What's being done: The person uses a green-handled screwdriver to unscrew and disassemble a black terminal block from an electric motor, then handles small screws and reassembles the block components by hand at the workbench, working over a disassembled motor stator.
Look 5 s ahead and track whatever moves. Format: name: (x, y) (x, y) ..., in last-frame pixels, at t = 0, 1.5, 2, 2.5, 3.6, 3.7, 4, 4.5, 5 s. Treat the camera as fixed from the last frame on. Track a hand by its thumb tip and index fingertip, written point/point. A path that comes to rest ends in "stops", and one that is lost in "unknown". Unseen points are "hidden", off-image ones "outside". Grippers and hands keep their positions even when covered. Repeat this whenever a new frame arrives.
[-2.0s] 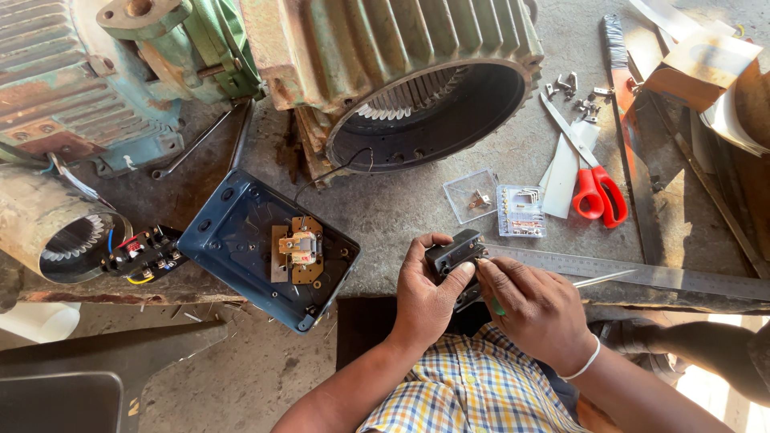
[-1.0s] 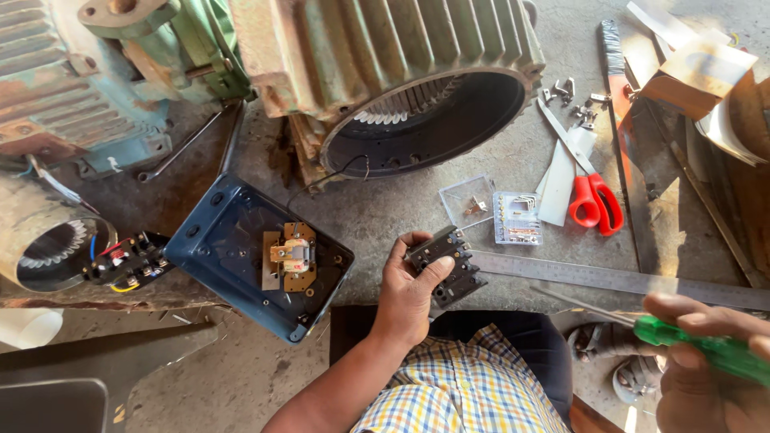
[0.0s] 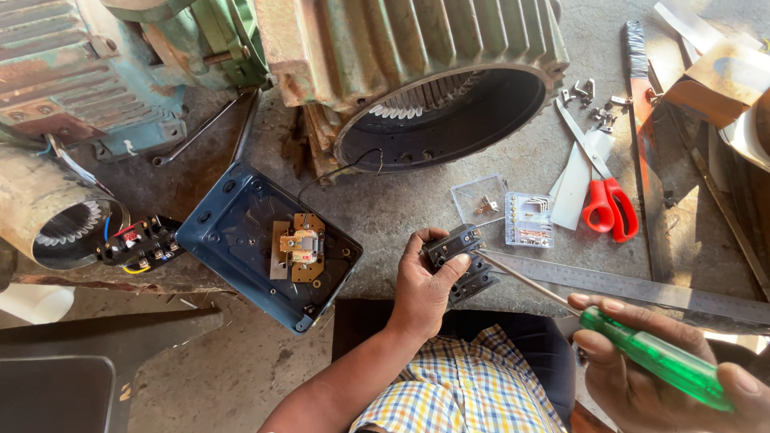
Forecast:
black terminal block: (460, 260) (453, 256) (440, 247) (418, 236) stops
green-handled screwdriver: (609, 326) (591, 319) (580, 317) (539, 314) (524, 322) (522, 322) (522, 326) (512, 320) (504, 330)
left hand: (464, 260)/(449, 239) (459, 256)/(442, 237) (451, 252)/(434, 235) (431, 246)/(413, 232) (431, 249)/(415, 238) (429, 249)/(413, 237) (426, 249)/(410, 234) (425, 247)/(412, 220) (425, 248)/(415, 221)
right hand: (723, 351)/(607, 316) (610, 339)/(677, 334) (585, 345)/(633, 341) (550, 333)/(565, 319) (515, 338)/(536, 320) (513, 335)/(534, 318) (513, 336)/(529, 314) (514, 360)/(518, 314) (500, 342)/(495, 323)

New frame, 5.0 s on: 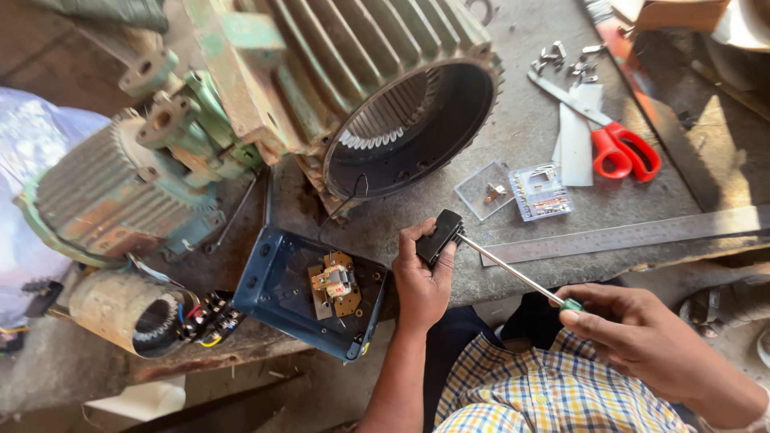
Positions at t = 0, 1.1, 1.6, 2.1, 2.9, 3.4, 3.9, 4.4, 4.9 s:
green-handled screwdriver: (559, 302) (646, 155) (648, 161) stops
small copper contact strip: (490, 196) (490, 196) (489, 193) (486, 206) (469, 229) (467, 231) (466, 229) hidden hidden
left hand: (452, 245)/(434, 223) (451, 243)/(419, 214) (461, 243)/(428, 212) (446, 243)/(413, 208) (455, 247)/(441, 223) (455, 246)/(440, 219) stops
right hand: (563, 317)/(554, 300) (652, 182)/(655, 152) (512, 194)/(496, 190) (498, 205)/(482, 203) (482, 229)/(490, 204) (479, 234)/(483, 207) (478, 231)/(483, 206) (498, 214)/(498, 179) (529, 194)/(523, 178)

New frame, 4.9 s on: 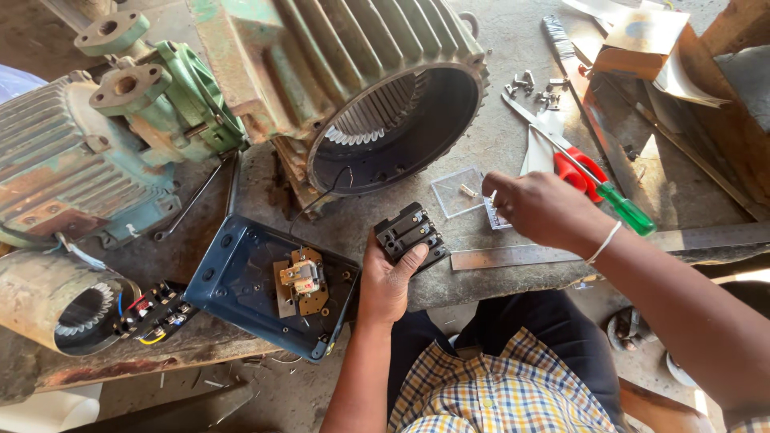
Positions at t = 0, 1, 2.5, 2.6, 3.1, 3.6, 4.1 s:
green-handled screwdriver: (600, 186) (600, 186) (600, 186) (600, 186) (609, 181) (588, 253) (551, 268)
right hand: (496, 207)/(491, 192) (493, 214)/(507, 181) (447, 234)/(466, 206) (479, 219)/(501, 200) (630, 218)/(654, 196) (601, 264)/(656, 254) (557, 273)/(595, 250)

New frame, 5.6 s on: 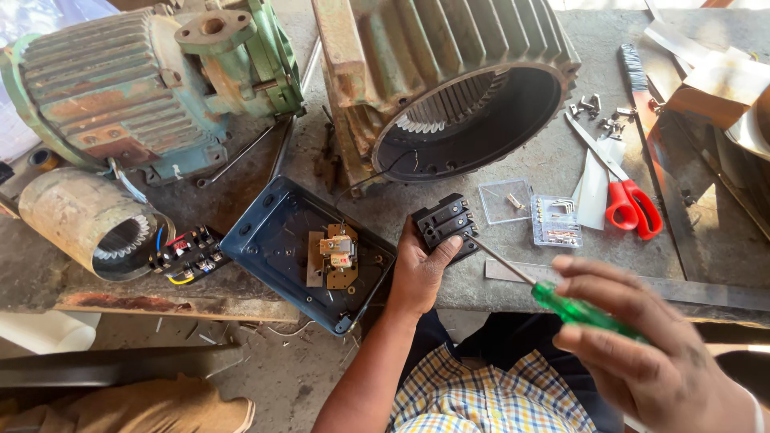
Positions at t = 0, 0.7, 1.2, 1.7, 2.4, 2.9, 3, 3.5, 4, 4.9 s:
black terminal block: (446, 226) (442, 224) (446, 230) (461, 239) (464, 240) (466, 240) (466, 240) (443, 231) (442, 228) (438, 223)
green-handled screwdriver: (550, 297) (544, 302) (572, 303) (562, 336) (555, 330) (546, 334) (544, 338) (683, 255) (654, 216) (654, 216)
left hand: (458, 240)/(446, 215) (456, 237)/(445, 213) (461, 239)/(449, 221) (470, 252)/(453, 233) (471, 255)/(461, 233) (470, 253)/(462, 235) (470, 253)/(461, 234) (454, 245)/(438, 219) (464, 253)/(437, 212) (462, 249)/(437, 209)
right hand: (555, 349)/(569, 320) (542, 343)/(565, 328) (592, 341)/(606, 319) (559, 356)/(571, 334) (553, 355)/(558, 326) (547, 358)/(543, 324) (548, 354)/(538, 326) (662, 267)/(671, 252) (513, 200)/(516, 194) (588, 227)/(591, 205)

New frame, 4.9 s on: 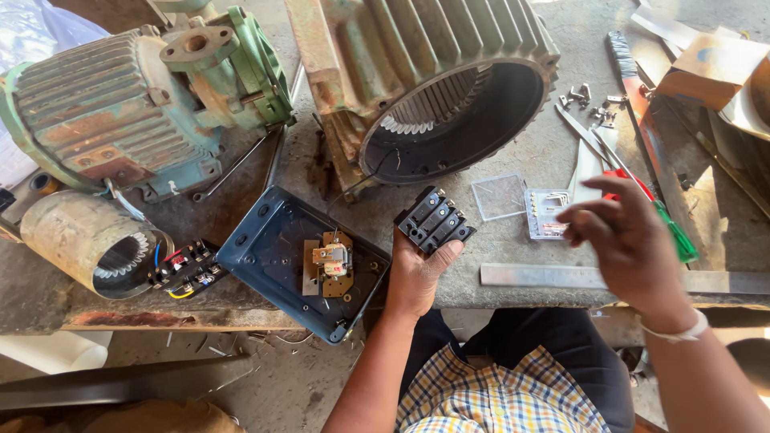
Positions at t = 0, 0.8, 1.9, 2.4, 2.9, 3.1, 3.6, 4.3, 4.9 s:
black terminal block: (433, 223) (471, 275) (462, 274) (462, 280) (463, 280) (462, 281) (457, 280) (454, 272) (429, 264)
green-handled screwdriver: (652, 200) (668, 205) (601, 336) (556, 346) (555, 345) (566, 349) (577, 356) (570, 340) (590, 314)
left hand: (458, 247)/(432, 209) (456, 300)/(461, 242) (450, 317)/(477, 236) (448, 316)/(476, 230) (450, 318)/(478, 233) (449, 317)/(475, 233) (444, 318)/(472, 236) (449, 317)/(466, 233) (385, 247)/(427, 238)
right hand: (584, 218)/(586, 196) (676, 226)/(696, 230) (623, 357)/(623, 348) (581, 365)/(587, 366) (579, 366)/(582, 372) (580, 371)/(587, 375) (594, 371)/(591, 365) (595, 364)/(597, 363) (610, 337)/(601, 343)

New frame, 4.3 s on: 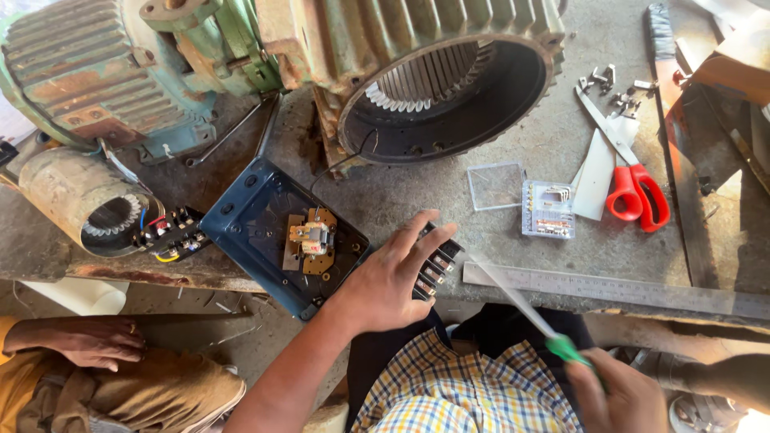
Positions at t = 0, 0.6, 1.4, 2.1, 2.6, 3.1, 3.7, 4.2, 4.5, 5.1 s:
black terminal block: (436, 262) (408, 253) (457, 298) (479, 318) (486, 324) (493, 328) (507, 351) (509, 383) (496, 345) (475, 284)
green-handled screwdriver: (555, 340) (580, 317) (676, 225) stops
small copper contact strip: hidden hidden hidden (535, 285) (519, 297) (511, 303) hidden hidden hidden hidden
left hand: (427, 306)/(451, 224) (362, 232)/(411, 226) (461, 302)/(451, 255) (483, 309)/(486, 277) (490, 321)/(499, 281) (503, 325)/(513, 294) (496, 429)/(532, 316) (477, 372)/(526, 351) (527, 315)/(555, 319) (499, 309)/(500, 281)
right hand: (576, 368)/(580, 366) (597, 343)/(587, 346) (751, 260)/(751, 239) (554, 300)/(566, 251) (541, 298)/(545, 254) (525, 309)/(542, 257) (534, 325)/(540, 273) (532, 346)/(535, 343) (529, 333)/(536, 329) (530, 350)/(527, 341)

